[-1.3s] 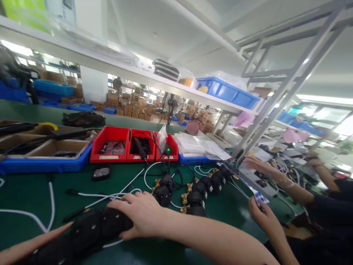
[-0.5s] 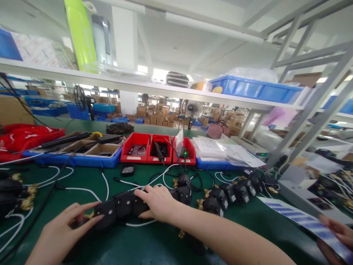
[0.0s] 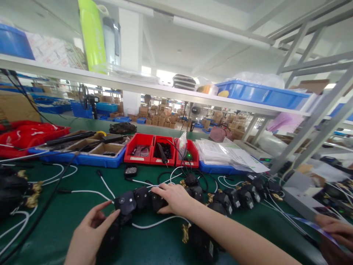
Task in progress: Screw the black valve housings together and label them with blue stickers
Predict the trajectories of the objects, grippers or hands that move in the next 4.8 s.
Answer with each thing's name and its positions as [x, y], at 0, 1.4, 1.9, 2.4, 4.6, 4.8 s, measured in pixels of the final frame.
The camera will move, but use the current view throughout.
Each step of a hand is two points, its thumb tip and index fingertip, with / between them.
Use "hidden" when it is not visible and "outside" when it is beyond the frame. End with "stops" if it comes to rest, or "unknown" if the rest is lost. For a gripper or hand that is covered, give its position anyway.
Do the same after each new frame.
first group of black valve housings: [132, 203] [170, 201] [156, 187] stops
left hand: [116, 207]/[109, 203] [161, 196]/[167, 191] [99, 224]/[110, 208] outside outside/[3, 189] outside/[18, 180]
right hand: [158, 216]/[152, 191] [171, 208]/[173, 188] unknown

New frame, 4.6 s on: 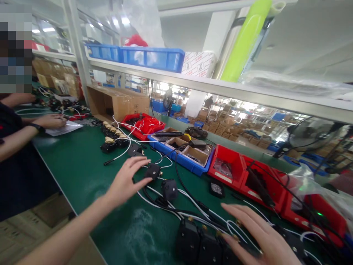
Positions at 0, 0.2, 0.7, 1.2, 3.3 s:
second group of black valve housings: [201, 247] [201, 247] [201, 247] [201, 247] [213, 242]
black valve housing with white cable: [153, 172] [153, 172] [130, 168] [112, 171] hidden
black valve housing with white cable: [169, 190] [170, 190] [150, 175] [157, 166] hidden
left hand: [149, 177]/[150, 162] [135, 165]/[147, 155] [128, 174]/[140, 164] [116, 178]/[125, 160] unknown
right hand: [227, 231]/[216, 208] [174, 202]/[166, 176] [150, 182]/[153, 161] [153, 175]/[158, 157] outside/[250, 234]

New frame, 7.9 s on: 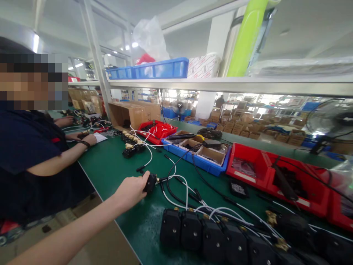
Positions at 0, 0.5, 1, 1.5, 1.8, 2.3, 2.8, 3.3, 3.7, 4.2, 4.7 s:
black valve housing with white cable: [149, 183] [152, 224] [152, 224] [150, 220] [152, 221] [151, 220] [151, 219] [152, 221] [153, 226] stops
left hand: [143, 189]/[148, 176] [144, 236]/[154, 207] [149, 242]/[150, 205] [143, 212]/[150, 219] [144, 225]/[152, 216] [147, 218]/[150, 219] [149, 220]/[149, 220] [151, 220]/[149, 221] [149, 217]/[150, 217] [146, 203]/[149, 208] [172, 214]/[161, 213]

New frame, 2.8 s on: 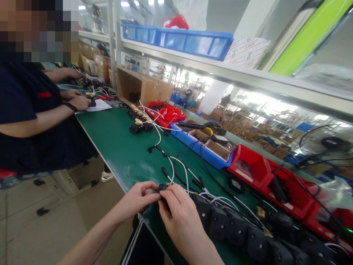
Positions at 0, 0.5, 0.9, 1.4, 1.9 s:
left hand: [164, 195]/[159, 195] [165, 195]/[159, 195] [165, 193]/[160, 192] [162, 180]/[160, 184] [188, 194]/[174, 191]
right hand: [164, 197]/[158, 201] [163, 193]/[160, 195] [144, 148]/[147, 145] [167, 150]/[168, 155] [206, 264]/[194, 256]

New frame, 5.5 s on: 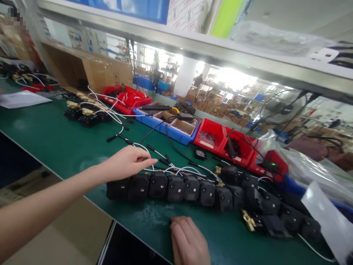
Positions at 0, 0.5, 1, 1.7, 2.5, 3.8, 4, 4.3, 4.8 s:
small black plastic cap: hidden [166, 219] [154, 180] [152, 180] [154, 181] [154, 200] [154, 205] [170, 207] [194, 211]
right hand: [177, 231]/[167, 233] [170, 225]/[161, 220] [158, 184]/[153, 185] [154, 184]/[151, 184] [157, 185]/[152, 191] [169, 187]/[164, 180] [155, 205]/[147, 199] [168, 217]/[159, 227] [198, 217]/[193, 215]

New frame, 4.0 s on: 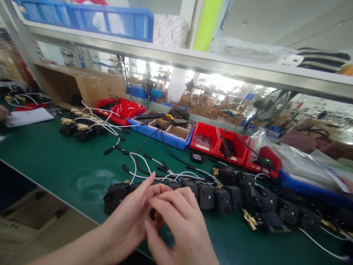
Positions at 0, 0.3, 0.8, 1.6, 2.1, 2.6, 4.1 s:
small black plastic cap: [153, 214] [169, 215] [193, 216] hidden hidden hidden hidden
small black plastic cap: hidden hidden hidden [200, 240] [205, 237] [175, 197] [171, 187]
left hand: [152, 175]/[167, 192] [160, 192]/[176, 206] [183, 196]/[183, 207] [176, 185]/[176, 183] [176, 186]/[177, 182] [172, 190]/[177, 180] [172, 193]/[175, 185]
right hand: [154, 214]/[144, 209] [168, 226]/[159, 237] [198, 222]/[193, 221] [206, 252]/[198, 249] [213, 261]/[204, 243] [179, 202]/[172, 196] [175, 194]/[170, 199]

